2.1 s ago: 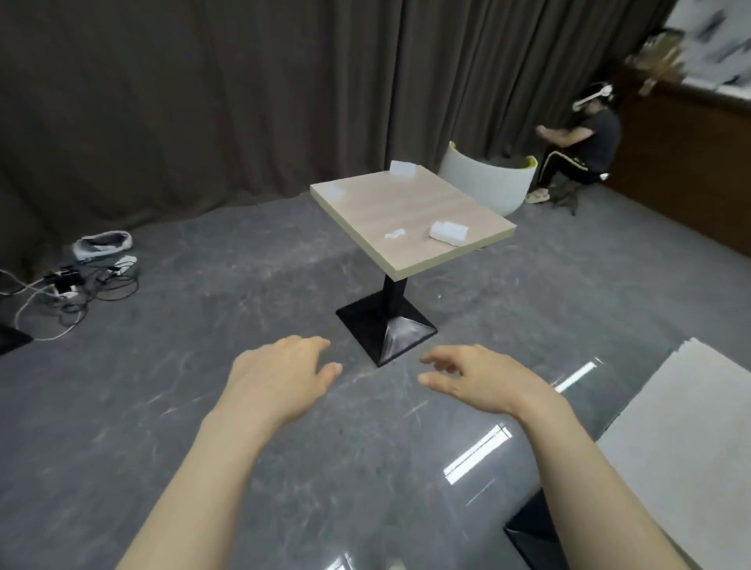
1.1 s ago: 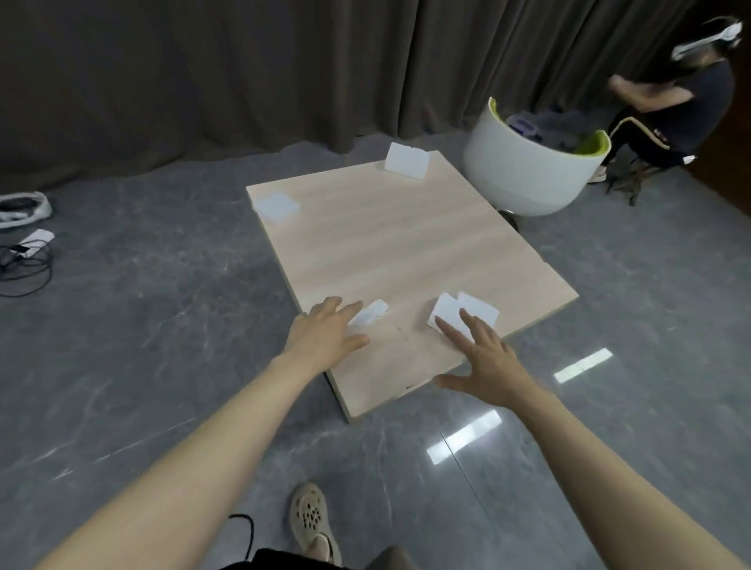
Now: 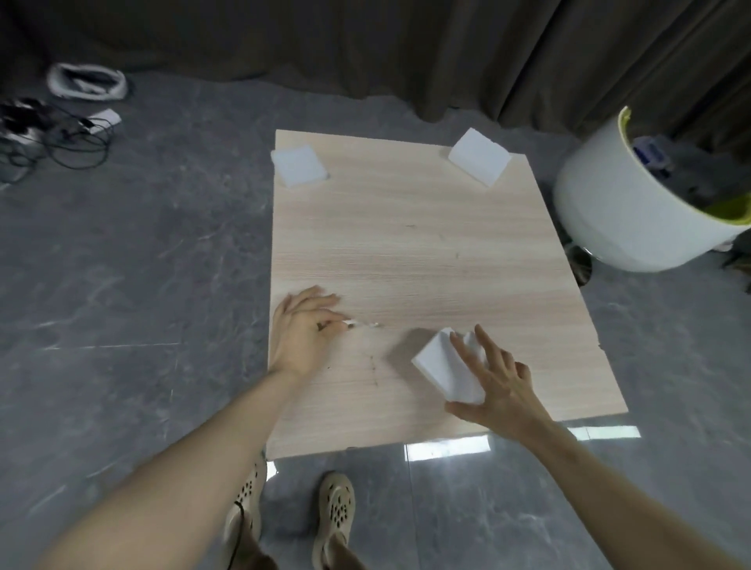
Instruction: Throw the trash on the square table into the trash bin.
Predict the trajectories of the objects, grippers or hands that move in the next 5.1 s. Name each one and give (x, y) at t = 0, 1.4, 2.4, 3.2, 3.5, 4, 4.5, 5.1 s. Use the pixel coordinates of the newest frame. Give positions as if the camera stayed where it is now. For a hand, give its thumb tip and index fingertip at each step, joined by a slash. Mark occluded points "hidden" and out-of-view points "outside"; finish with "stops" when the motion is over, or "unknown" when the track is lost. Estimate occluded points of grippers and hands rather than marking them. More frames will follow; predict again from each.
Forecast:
small white scrap: (358, 323) hidden hidden hidden hidden outside hidden hidden
thick white foam block: (451, 363) outside hidden hidden outside outside outside outside

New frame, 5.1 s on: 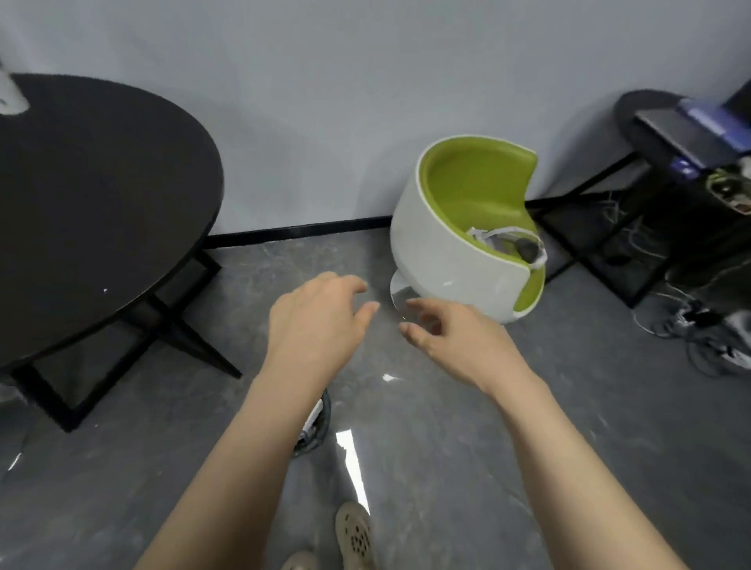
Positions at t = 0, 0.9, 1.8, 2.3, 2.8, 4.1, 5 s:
left hand: (376, 292)/(368, 275) outside outside outside outside outside unknown
right hand: (398, 321)/(402, 296) outside outside outside outside outside unknown

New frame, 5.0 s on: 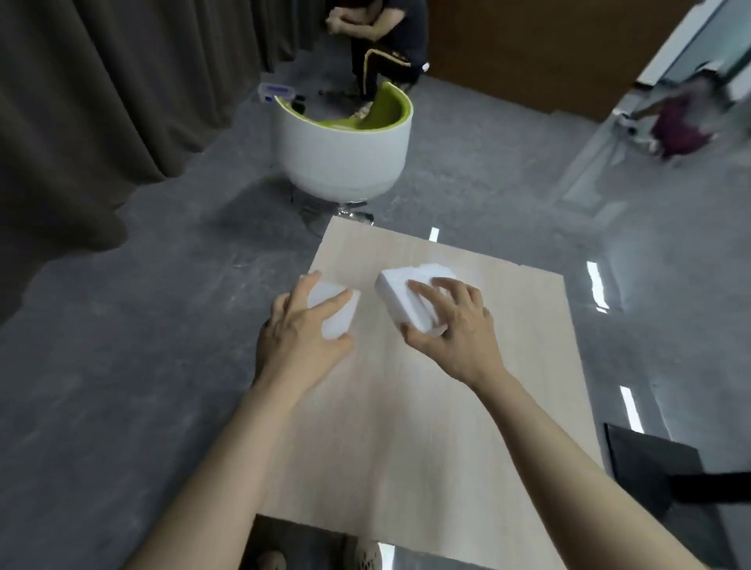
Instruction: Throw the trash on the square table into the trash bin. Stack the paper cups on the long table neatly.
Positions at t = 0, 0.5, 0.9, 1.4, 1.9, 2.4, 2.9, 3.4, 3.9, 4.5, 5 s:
thin white foam square: (333, 308) (537, 415) outside hidden hidden hidden hidden outside outside hidden hidden
thick white foam block: (417, 296) (631, 516) outside hidden hidden hidden hidden outside hidden hidden hidden
left hand: (349, 333)/(353, 285) (549, 456)/(588, 403) outside unknown
right hand: (405, 326)/(412, 285) (604, 557)/(634, 495) outside unknown

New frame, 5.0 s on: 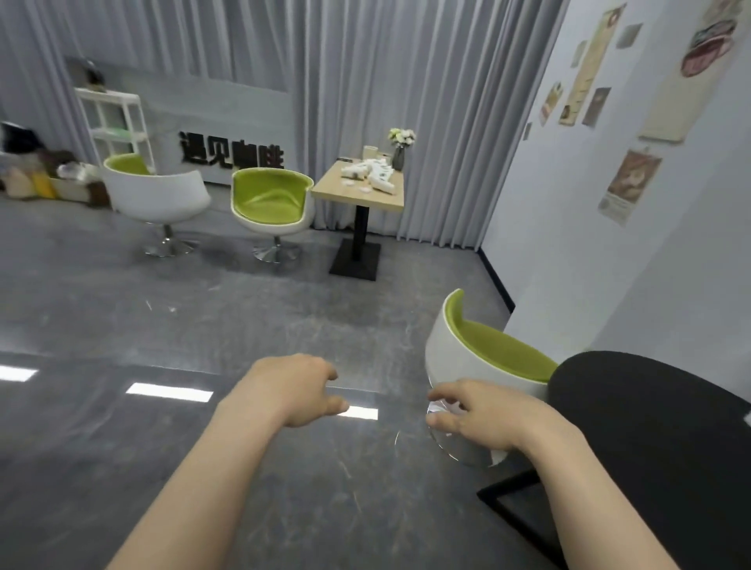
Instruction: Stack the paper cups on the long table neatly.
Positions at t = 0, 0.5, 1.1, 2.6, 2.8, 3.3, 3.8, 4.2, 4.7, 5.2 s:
white paper cup with green logo: hidden (382, 186) (382, 186) (382, 186) (382, 186) (382, 186) (378, 186) (377, 179) (369, 171) (359, 166)
left hand: (352, 398)/(342, 365) (296, 259)/(294, 251) (353, 202)/(350, 201) (368, 157)/(366, 157) (364, 158)/(362, 157) (361, 161)/(361, 159) (362, 165)/(362, 164) (366, 167)/(366, 164) (375, 161)/(368, 154) (366, 164)/(360, 152)
right hand: (421, 413)/(420, 392) (347, 270)/(354, 268) (377, 204)/(380, 206) (383, 160)/(383, 157) (377, 167)/(377, 161) (373, 180)/(373, 174) (375, 183)/(372, 175) (372, 172)/(377, 164) (370, 166)/(375, 163) (381, 174)/(386, 174)

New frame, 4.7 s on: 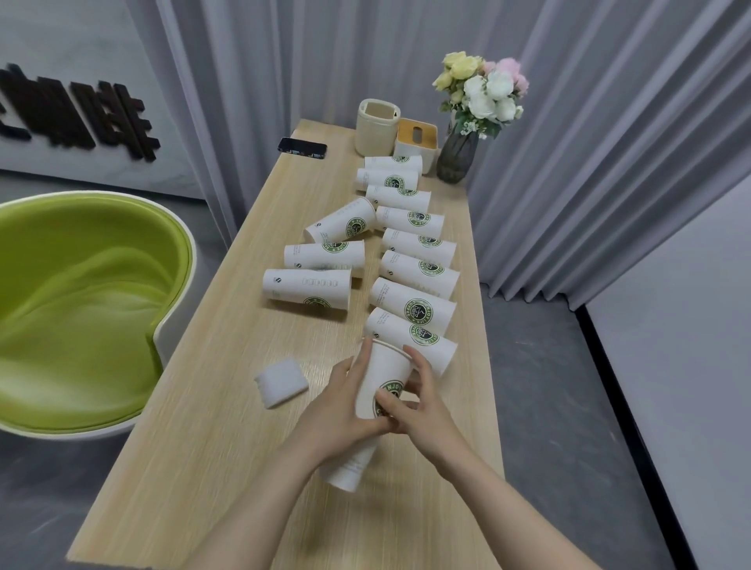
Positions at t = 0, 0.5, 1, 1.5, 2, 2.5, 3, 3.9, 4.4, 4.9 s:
white paper cup with green logo: (370, 411) (321, 402) (319, 394) (318, 392) (330, 395) (359, 413) (456, 433) (422, 432) (424, 417) (456, 364)
white paper cup with green logo: (412, 337) (412, 337) (412, 346) (431, 345) (422, 343) (410, 365) (474, 377) (423, 378) (414, 361) (434, 321)
white paper cup with green logo: (413, 306) (413, 306) (413, 306) (413, 306) (413, 306) (413, 306) (413, 306) (412, 309) (413, 313) (432, 288)
left hand: (405, 424)/(369, 329) (356, 398)/(327, 317) (348, 399)/(332, 322) (348, 403)/(341, 323) (364, 414)/(365, 324) (409, 417)/(397, 322) (509, 422)/(470, 349) (467, 407)/(408, 357) (460, 384)/(401, 342) (478, 334)/(432, 300)
right hand: (379, 393)/(404, 346) (426, 370)/(444, 346) (440, 372)/(438, 351) (482, 349)/(479, 326) (465, 334)/(455, 309) (434, 358)/(417, 337) (503, 378)/(476, 357) (441, 326)/(433, 313) (453, 307)/(446, 293) (459, 253)/(451, 249)

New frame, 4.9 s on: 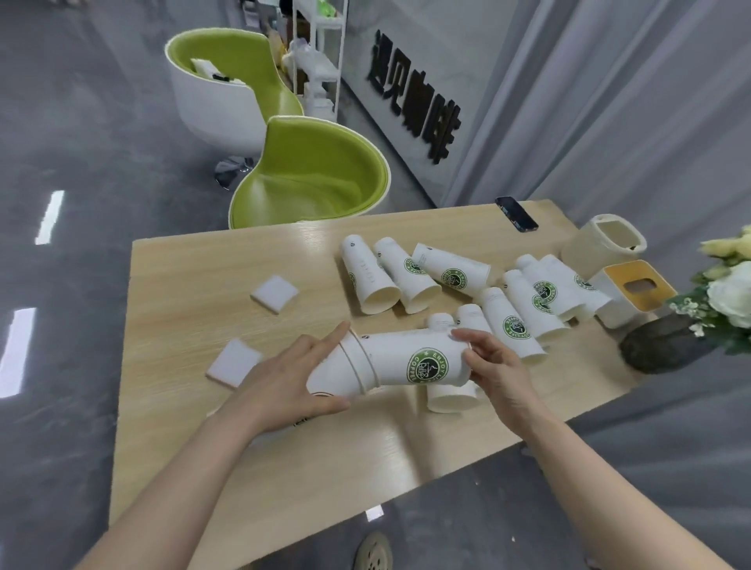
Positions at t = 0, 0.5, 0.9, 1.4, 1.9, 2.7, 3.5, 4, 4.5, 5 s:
white paper cup with green logo: (303, 384) (347, 383) (323, 394) (316, 393) (323, 387) (360, 375) (368, 371) (374, 362) (389, 360) (404, 371)
white paper cup with green logo: (360, 361) (407, 362) (389, 376) (379, 371) (386, 367) (424, 367) (422, 355) (427, 351) (444, 348) (463, 364)
white paper cup with green logo: (417, 358) (432, 355) (399, 376) (388, 369) (393, 367) (430, 367) (424, 358) (427, 355) (444, 351) (462, 366)
white paper cup with green logo: (449, 382) (449, 382) (449, 382) (448, 361) (442, 366) (454, 359) (433, 358) (434, 356) (450, 352) (468, 366)
white paper cup with green logo: (475, 323) (475, 323) (475, 323) (475, 323) (475, 323) (475, 323) (488, 347) (475, 348) (499, 351) (483, 364)
left hand: (354, 399)/(346, 314) (400, 397)/(395, 315) (399, 405)/(395, 325) (391, 397)/(383, 321) (398, 397)/(389, 320) (434, 400)/(438, 321) (441, 381)/(431, 310) (447, 378)/(438, 311) (464, 382)/(451, 308) (481, 398)/(478, 319)
right hand: (462, 352)/(453, 336) (457, 344)/(447, 324) (408, 372)/(406, 350) (444, 390)/(452, 379) (472, 396)/(478, 373) (485, 358)/(475, 333) (492, 382)/(498, 367) (502, 374)/(504, 356) (559, 362)/(557, 337) (494, 365)/(483, 342)

